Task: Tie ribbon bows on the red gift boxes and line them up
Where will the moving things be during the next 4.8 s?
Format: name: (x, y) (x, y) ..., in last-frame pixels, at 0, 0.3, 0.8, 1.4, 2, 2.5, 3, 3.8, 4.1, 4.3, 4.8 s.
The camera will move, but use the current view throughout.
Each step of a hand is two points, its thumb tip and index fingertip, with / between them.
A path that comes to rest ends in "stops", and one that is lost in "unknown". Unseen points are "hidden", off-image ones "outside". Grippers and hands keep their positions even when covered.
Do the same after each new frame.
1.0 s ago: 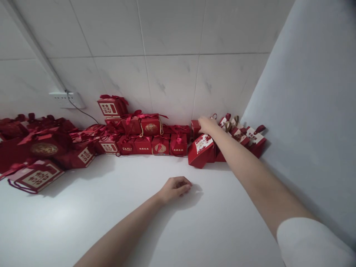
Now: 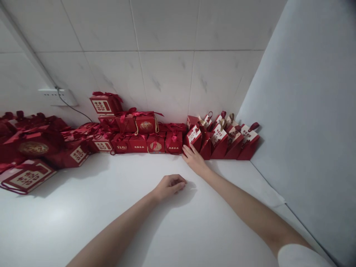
red gift box with double-happiness label and red cord handles: (106, 104) (106, 104) (106, 104) (106, 104) (123, 111) (137, 117) (169, 181) (173, 193) (172, 193) (172, 194) (171, 196)
left hand: (186, 183)/(186, 185) (179, 175)/(181, 175) (159, 159)/(156, 152) (125, 136)/(111, 132) unknown
right hand: (186, 158)/(182, 154) (181, 169)/(177, 169) (173, 163)/(180, 149) (173, 165)/(169, 165) (168, 168)/(164, 169) (172, 160)/(169, 160) (221, 123)/(216, 122) (197, 183)/(192, 179) (198, 179)/(193, 173) (199, 173)/(193, 166) (178, 180)/(178, 177)

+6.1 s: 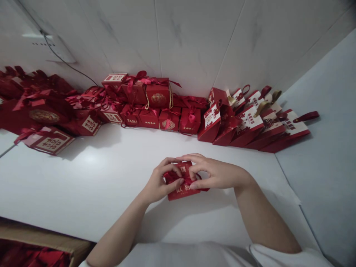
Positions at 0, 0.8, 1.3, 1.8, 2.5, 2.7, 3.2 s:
red gift box with double-happiness label and red cord handles: (182, 182) (185, 178) (186, 178) (181, 177) (175, 188) stops
left hand: (183, 180)/(181, 178) (170, 172)/(169, 173) (173, 170)/(165, 178) (169, 168)/(159, 179) (182, 183)/(180, 167) (180, 182)/(177, 163) (181, 186)/(177, 173)
right hand: (192, 189)/(198, 187) (188, 172)/(198, 172) (188, 170)/(198, 175) (192, 171)/(197, 177) (186, 171)/(191, 178) (189, 182)/(189, 181) (185, 181)/(189, 184)

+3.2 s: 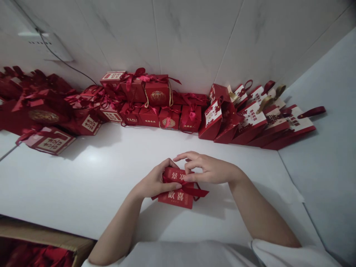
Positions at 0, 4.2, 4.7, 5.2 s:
red gift box with double-happiness label and red cord handles: (177, 188) (170, 147) stops
left hand: (181, 185)/(178, 172) (158, 146)/(164, 137) stops
right hand: (186, 180)/(190, 183) (187, 153)/(185, 138) (184, 152)/(184, 137) (184, 152)/(184, 136)

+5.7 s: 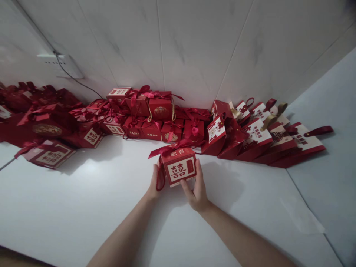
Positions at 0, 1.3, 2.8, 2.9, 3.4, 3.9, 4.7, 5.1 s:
red gift box with double-happiness label and red cord handles: (179, 165) (184, 166) (184, 171) (184, 172) (187, 161) (172, 172) (175, 162) (164, 171)
right hand: (183, 181)/(197, 161) (197, 170)/(201, 152) (200, 158)/(197, 156) (205, 155)/(200, 153) (232, 150)/(228, 142) (215, 160)/(213, 159) (225, 148)/(231, 155) (206, 163)/(203, 165)

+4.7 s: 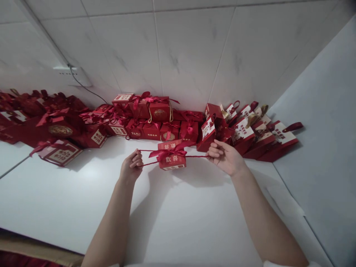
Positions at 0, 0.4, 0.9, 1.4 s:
red gift box with double-happiness label and red cord handles: (172, 155) (163, 165) (167, 168) (158, 168)
left hand: (138, 151)/(138, 153) (139, 150)/(138, 152) (168, 178)/(162, 147) (165, 155)/(156, 146)
right hand: (213, 141)/(218, 147) (199, 155)/(197, 158) (189, 156)/(183, 149) (194, 153)/(188, 154)

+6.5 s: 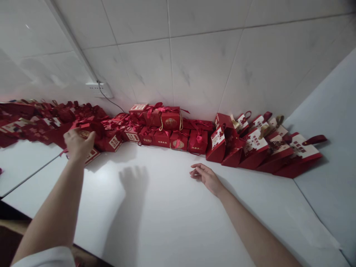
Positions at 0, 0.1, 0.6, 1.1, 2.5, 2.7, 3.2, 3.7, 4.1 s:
red gift box with gold emblem and gold cord handles: (171, 119) (171, 119) (171, 117) (177, 130) (189, 173) (189, 176) (189, 176) (186, 180) (186, 180)
left hand: (98, 131)/(79, 132) (108, 127)/(93, 126) (181, 116)/(169, 109) (174, 139)/(164, 110) (181, 174)/(181, 175) (179, 171)/(177, 173) (180, 173)/(180, 178) (187, 173)/(175, 174) (189, 178)/(173, 174)
right hand: (197, 167)/(193, 167) (197, 167)/(193, 167) (196, 167)/(192, 167) (198, 164)/(194, 163) (203, 183)/(198, 186) (207, 186)/(204, 190) (204, 188)/(203, 191) (208, 188)/(205, 192) (212, 190)/(207, 194)

